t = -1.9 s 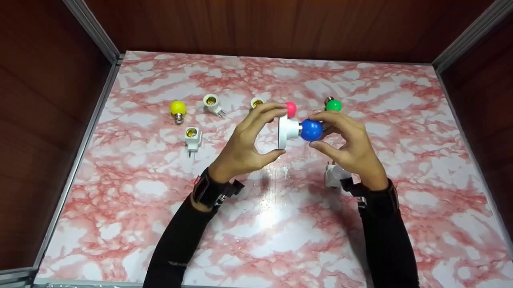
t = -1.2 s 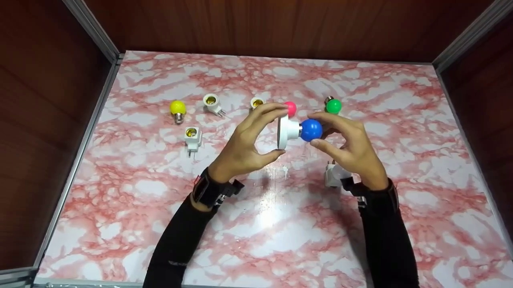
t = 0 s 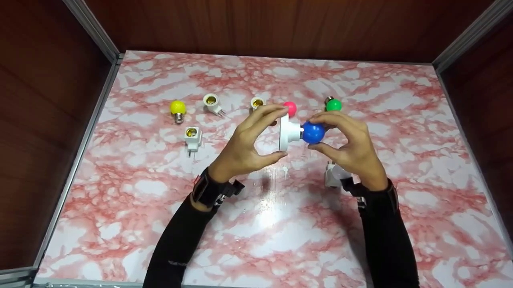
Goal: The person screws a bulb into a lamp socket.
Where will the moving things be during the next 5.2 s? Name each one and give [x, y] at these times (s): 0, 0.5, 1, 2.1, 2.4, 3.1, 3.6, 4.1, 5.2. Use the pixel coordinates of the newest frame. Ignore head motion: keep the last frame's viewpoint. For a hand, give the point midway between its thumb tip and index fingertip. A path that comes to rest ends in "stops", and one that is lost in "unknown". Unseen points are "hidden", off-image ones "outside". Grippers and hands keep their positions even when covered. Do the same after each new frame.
blue bulb: [313, 133] [312, 133] [311, 134] [313, 131] [314, 131] [315, 127] [312, 135] [315, 151] [315, 168]
round white lamp socket base: [287, 132] [287, 132] [287, 134] [286, 132] [286, 132] [287, 132] [289, 139] [296, 155] [309, 175]
left hand: [293, 130] [293, 129] [292, 130] [292, 128] [293, 128] [294, 129] [296, 138] [301, 154] [306, 172]
right hand: [314, 131] [314, 132] [313, 132] [316, 129] [316, 128] [320, 124] [321, 132] [322, 150] [321, 167]

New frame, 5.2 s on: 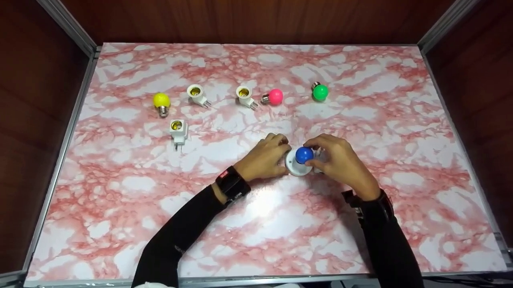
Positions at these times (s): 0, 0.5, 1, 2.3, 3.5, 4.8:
green bulb: [320, 92] [320, 92] [320, 92] [320, 92] [318, 92] [331, 83]
square white plug-in socket: [178, 131] [178, 131] [178, 131] [178, 131] [181, 128] [221, 103]
left hand: [295, 159] [294, 158] [293, 158] [214, 119] [188, 122] [225, 100]
right hand: [309, 153] [309, 154] [313, 143] [326, 88] [322, 87] [336, 78]

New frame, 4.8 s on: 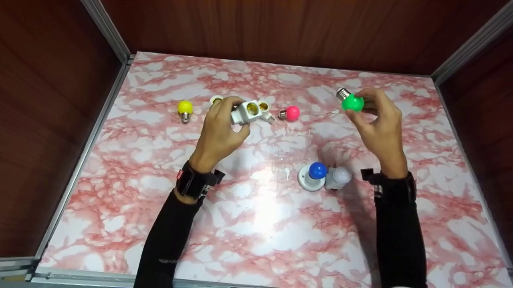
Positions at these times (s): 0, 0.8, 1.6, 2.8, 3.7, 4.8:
green bulb: [352, 102] [325, 112] [304, 123] stops
square white plug-in socket: [247, 112] [267, 116] [273, 124] [276, 121] stops
left hand: [249, 110] [267, 113] [276, 121] [277, 118] stops
right hand: [355, 99] [328, 112] [306, 126] stops

